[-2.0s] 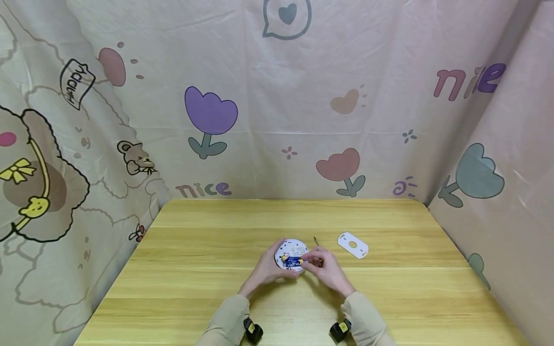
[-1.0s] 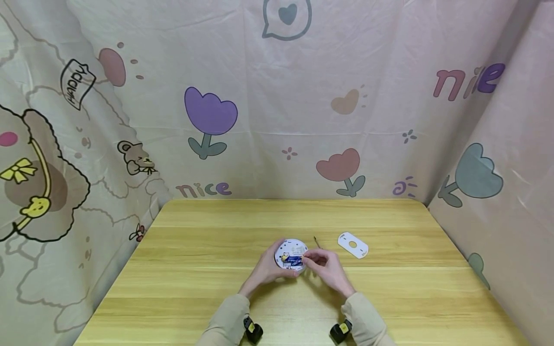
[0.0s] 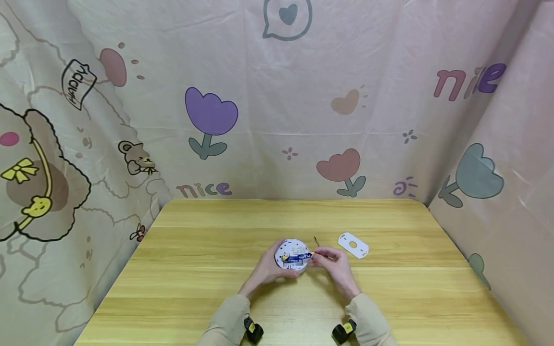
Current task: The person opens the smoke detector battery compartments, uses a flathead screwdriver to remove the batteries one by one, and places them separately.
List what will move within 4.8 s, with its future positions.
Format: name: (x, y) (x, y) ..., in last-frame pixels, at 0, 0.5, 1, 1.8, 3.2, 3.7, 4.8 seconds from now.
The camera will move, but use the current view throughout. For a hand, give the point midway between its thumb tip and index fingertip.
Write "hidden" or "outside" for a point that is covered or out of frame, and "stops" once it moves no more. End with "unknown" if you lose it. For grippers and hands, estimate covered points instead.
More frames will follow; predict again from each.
blue and yellow battery: (306, 256) (311, 252) (317, 247) (327, 244) (329, 251) stops
right hand: (308, 257) (314, 254) (320, 252) (327, 252) (330, 260) stops

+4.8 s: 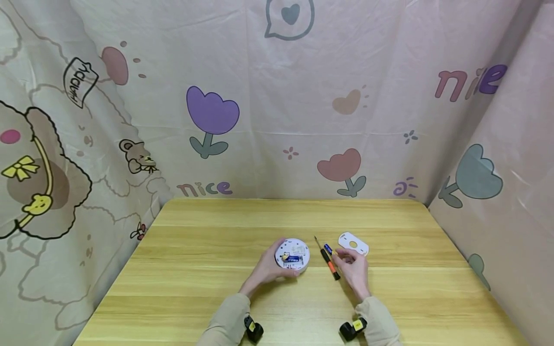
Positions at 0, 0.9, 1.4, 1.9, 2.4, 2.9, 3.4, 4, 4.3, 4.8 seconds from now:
right hand: (330, 257) (316, 256) (303, 258) (293, 259) (289, 262) (287, 263) (286, 263) (288, 262) (290, 261) (294, 258)

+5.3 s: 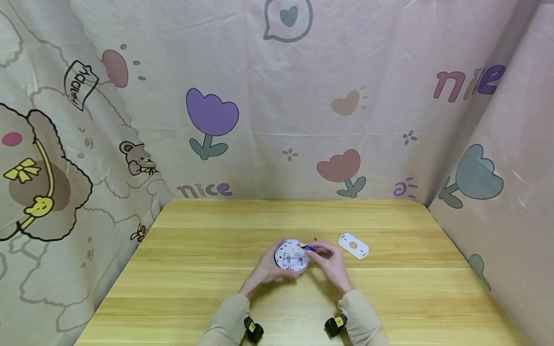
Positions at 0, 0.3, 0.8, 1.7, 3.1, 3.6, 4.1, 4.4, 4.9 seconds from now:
blue and yellow battery: (306, 247) (315, 244) (330, 238) (336, 245) stops
right hand: (302, 252) (310, 248) (328, 243) (336, 250) stops

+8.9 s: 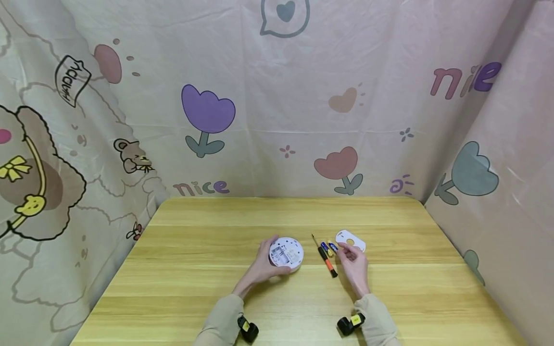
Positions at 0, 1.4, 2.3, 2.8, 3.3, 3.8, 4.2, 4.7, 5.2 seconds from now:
right hand: (334, 250) (335, 251) (346, 244) (354, 246) stops

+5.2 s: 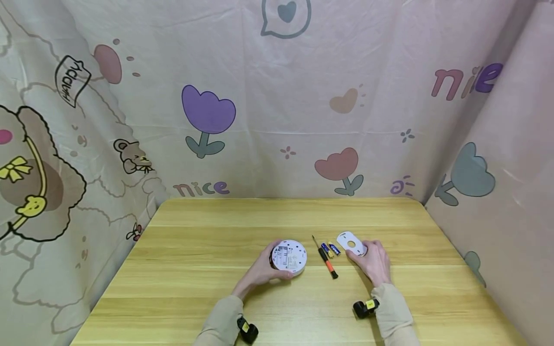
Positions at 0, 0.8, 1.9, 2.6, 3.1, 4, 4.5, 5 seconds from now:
white mounting plate: (351, 243) (349, 241) (310, 248) (295, 254) (291, 256) stops
right hand: (352, 250) (349, 248) (309, 255) (294, 261) (289, 261) stops

